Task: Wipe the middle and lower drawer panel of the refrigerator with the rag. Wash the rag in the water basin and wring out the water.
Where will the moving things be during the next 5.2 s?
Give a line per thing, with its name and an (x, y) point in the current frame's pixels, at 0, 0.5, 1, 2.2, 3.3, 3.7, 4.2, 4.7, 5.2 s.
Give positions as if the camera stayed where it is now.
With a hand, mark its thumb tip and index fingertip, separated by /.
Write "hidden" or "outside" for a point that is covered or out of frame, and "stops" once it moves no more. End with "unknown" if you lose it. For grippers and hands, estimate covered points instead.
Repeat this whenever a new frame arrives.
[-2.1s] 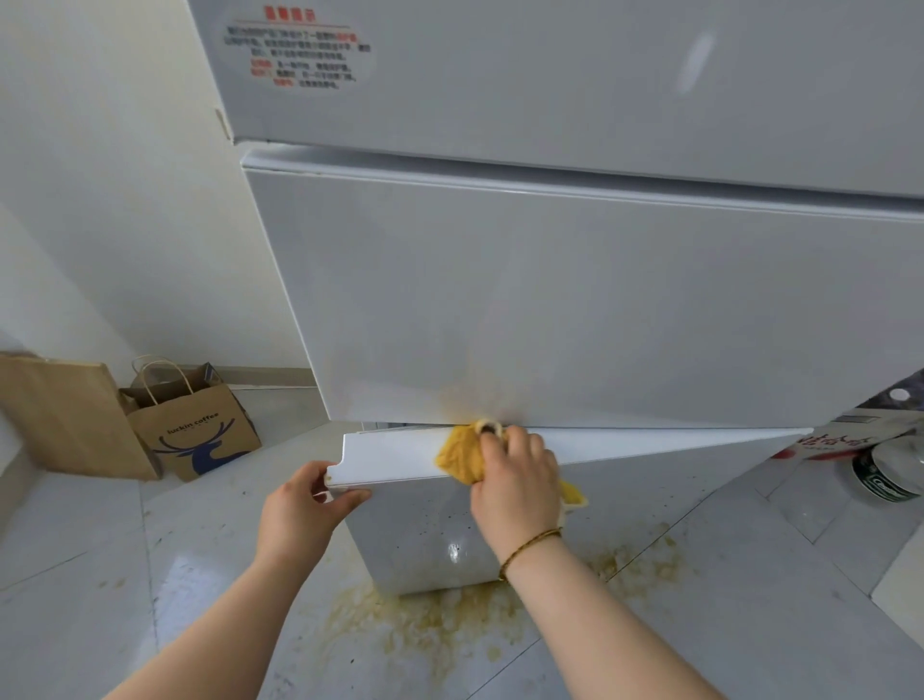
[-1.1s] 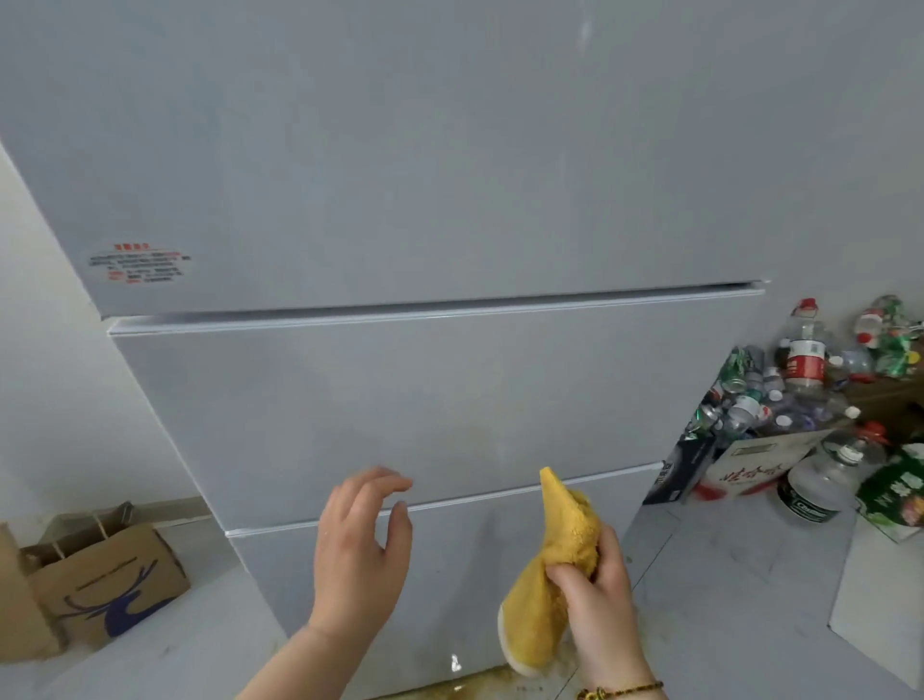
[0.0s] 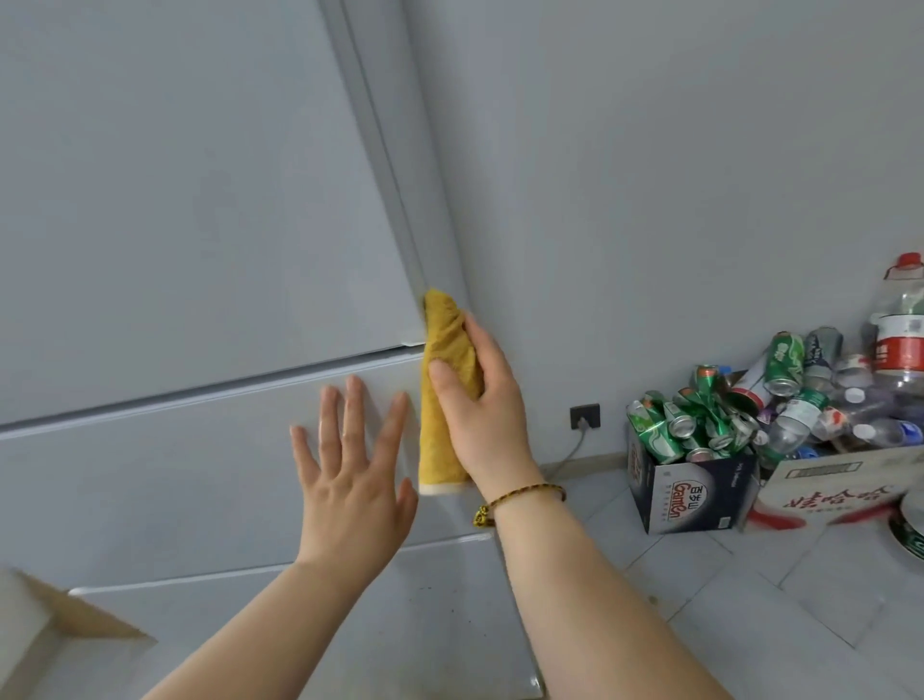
yellow rag: (445, 390) (478, 491) (475, 443) (463, 372) outside hidden hidden outside outside
left hand: (405, 492)/(401, 380) (388, 475)/(396, 379) (410, 453)/(396, 385) (372, 473)/(383, 390) unknown
right hand: (430, 357)/(454, 306) (477, 458)/(476, 432) (460, 415)/(461, 380) (476, 331)/(441, 305) unknown

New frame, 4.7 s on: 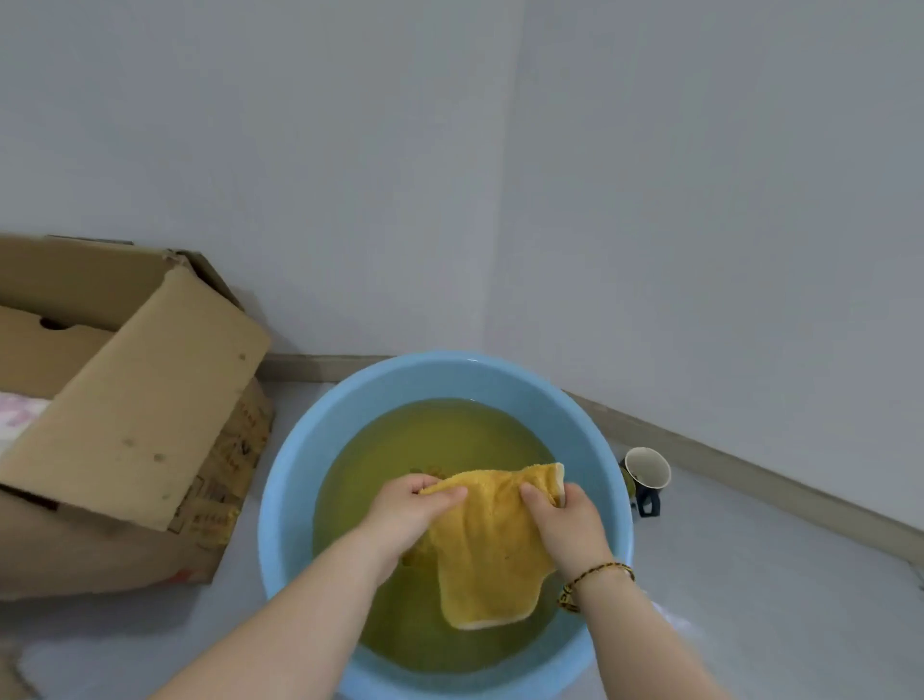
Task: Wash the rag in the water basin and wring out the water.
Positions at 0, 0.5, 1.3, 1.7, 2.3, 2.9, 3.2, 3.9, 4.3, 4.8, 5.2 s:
yellow rag: (491, 546) (454, 579) (441, 499) (437, 546) (430, 564) (450, 492) (436, 492) (456, 500) (466, 501) (442, 484) (432, 506)
left hand: (467, 487)/(462, 486) (424, 521)/(417, 527) (422, 441)/(450, 469) (439, 459)/(434, 490) (414, 490)/(398, 494) (437, 436)/(451, 445) (402, 420)/(429, 473) (436, 476)/(453, 461) (473, 534)/(438, 464) (424, 421)/(451, 435) (447, 446)/(437, 476)
right hand: (519, 480)/(530, 497) (492, 524)/(487, 526) (437, 455)/(444, 493) (448, 471)/(445, 507) (467, 526)/(468, 538) (427, 515)/(484, 443) (424, 521)/(436, 470) (446, 511)/(451, 520) (477, 524)/(481, 505) (435, 497)/(439, 481) (401, 563)/(427, 577)

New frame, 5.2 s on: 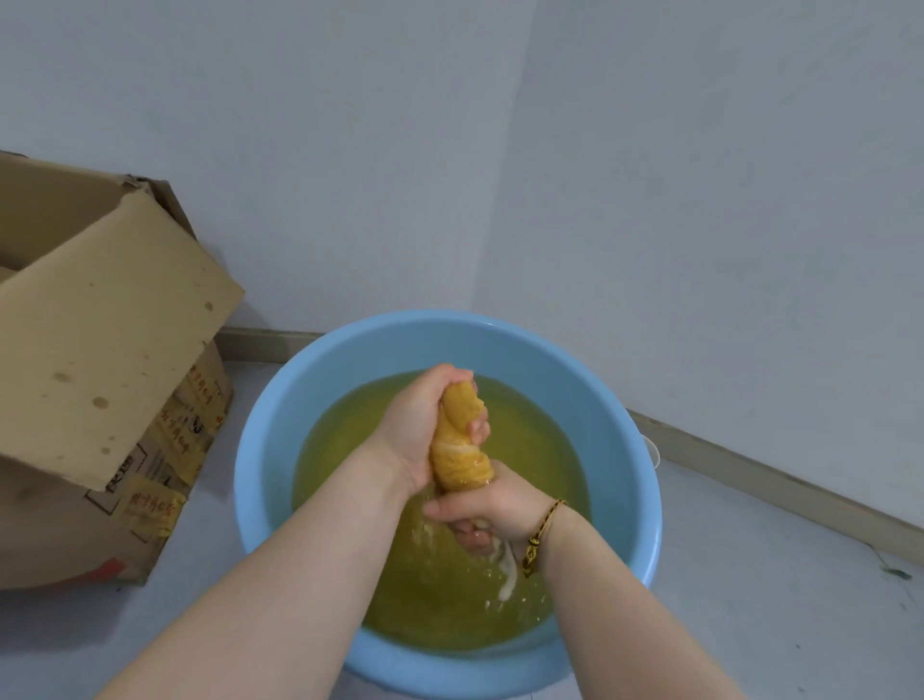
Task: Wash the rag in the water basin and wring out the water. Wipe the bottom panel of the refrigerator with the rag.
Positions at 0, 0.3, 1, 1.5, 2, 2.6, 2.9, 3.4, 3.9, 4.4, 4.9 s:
yellow rag: (459, 440) (462, 477) (464, 492) (490, 475) (502, 434) hidden hidden hidden hidden hidden hidden
left hand: (475, 375)/(470, 401) (473, 452)/(499, 423) (437, 476)/(458, 470) (467, 480)/(466, 474) (453, 449)/(433, 362) unknown
right hand: (417, 513)/(458, 518) (467, 474)/(467, 449) (486, 484)/(468, 480) (486, 489)/(503, 493) (543, 457)/(548, 454) unknown

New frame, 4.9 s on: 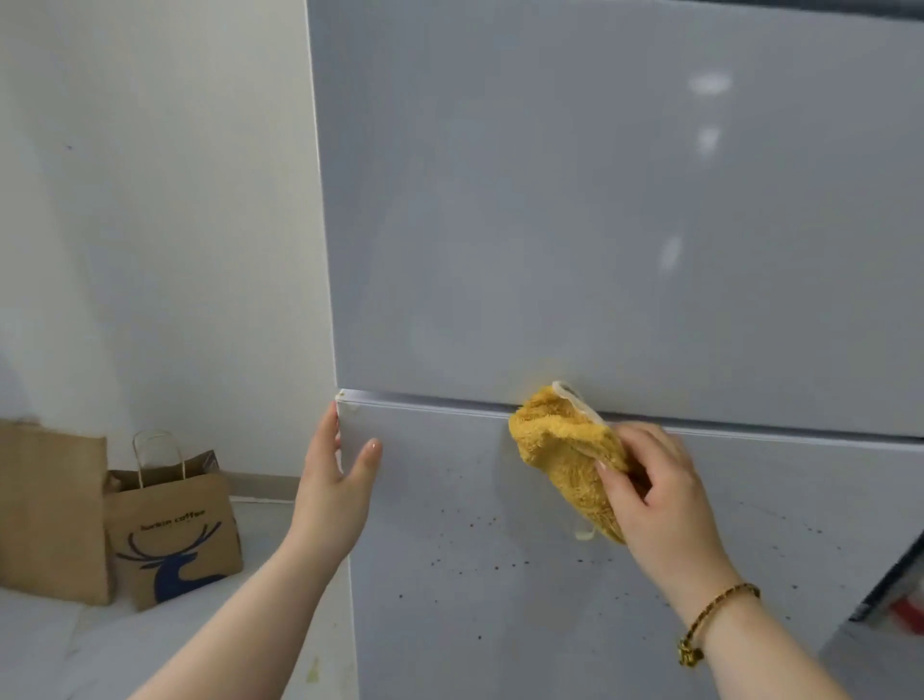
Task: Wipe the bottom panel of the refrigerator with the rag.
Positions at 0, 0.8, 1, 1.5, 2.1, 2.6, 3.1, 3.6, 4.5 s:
yellow rag: (570, 455) (435, 520) (462, 382) (410, 514) (468, 529) (592, 523) (750, 474) (846, 479) (736, 492)
left hand: (370, 434)/(346, 386) (349, 429)/(349, 420) (351, 429)/(354, 418) (349, 430)/(356, 417) (341, 430)/(341, 400) (529, 527)/(531, 468) (544, 533)/(534, 474) (552, 529)/(513, 463) (559, 529)/(509, 465)
right hand: (592, 445)/(574, 445) (441, 525)/(438, 491) (472, 409)/(486, 380) (407, 518)/(380, 488) (485, 533)/(450, 501) (604, 535)/(589, 501) (720, 499)/(769, 476) (801, 493)/(860, 486) (736, 508)/(759, 473)

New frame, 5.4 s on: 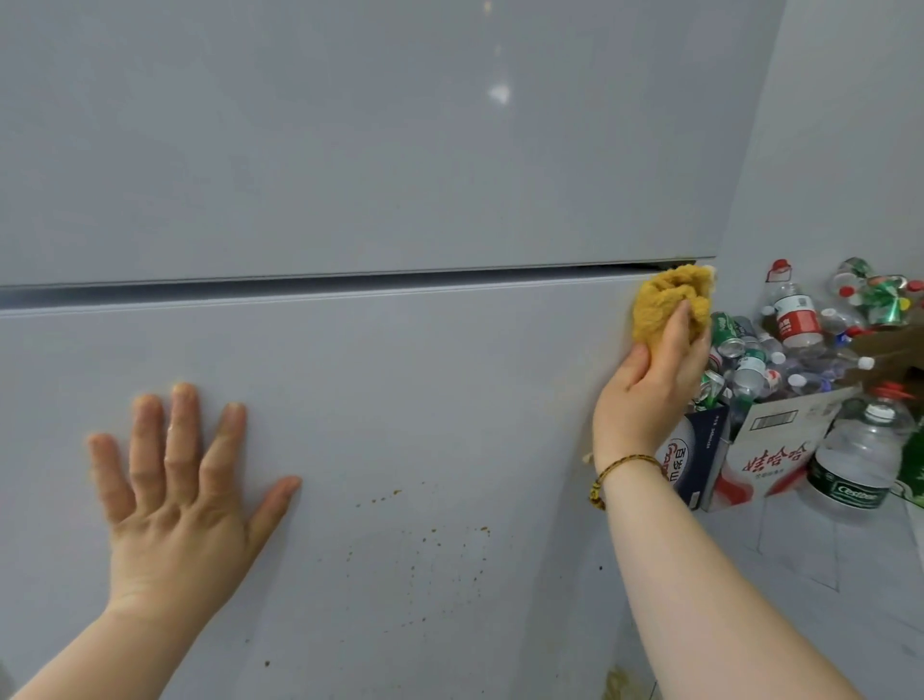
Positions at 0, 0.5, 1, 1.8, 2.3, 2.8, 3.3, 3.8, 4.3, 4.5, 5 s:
yellow rag: (671, 307) (682, 332) (536, 409) (609, 367) (450, 462) (347, 599) (268, 584) (255, 452) (147, 366) (41, 547) outside
left hand: (297, 468)/(238, 387) (297, 474)/(246, 398) (298, 474)/(244, 398) (299, 474)/(241, 396) (215, 513)/(177, 433) (83, 646)/(56, 564) (20, 686)/(23, 564) outside outside outside outside
right hand: (640, 341)/(675, 300) (641, 353)/(690, 311) (538, 431)/(543, 389) (586, 406)/(607, 352) (458, 482)/(447, 440) (380, 605)/(320, 591) (281, 607)/(253, 563) (265, 496)/(257, 439) (173, 419)/(153, 339) (87, 564)/outside (43, 535)/outside

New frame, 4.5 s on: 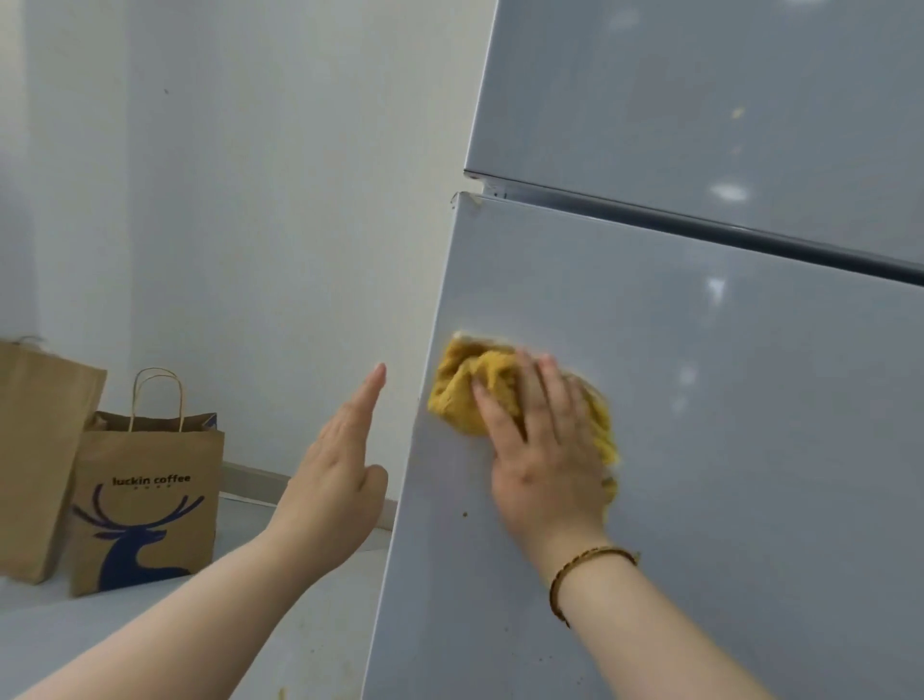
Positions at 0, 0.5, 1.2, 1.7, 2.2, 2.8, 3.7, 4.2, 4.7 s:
yellow rag: (498, 397) (492, 352) (554, 493) (558, 593) outside (695, 653) (880, 610) outside (848, 694)
left hand: (365, 454)/(389, 365) (320, 448)/(369, 380) (382, 571)/(440, 488) (409, 616)/(475, 534) (422, 620)/(468, 538) (506, 666)/(557, 586) (615, 684)/(611, 595) (617, 685)/(583, 603) outside/(584, 620)
right hand: (512, 426)/(488, 367) (507, 387)/(488, 324) (562, 517)/(547, 470) (581, 593)/(541, 572) outside (704, 681)/(672, 635) (837, 641)/(890, 588) outside outside/(858, 679)

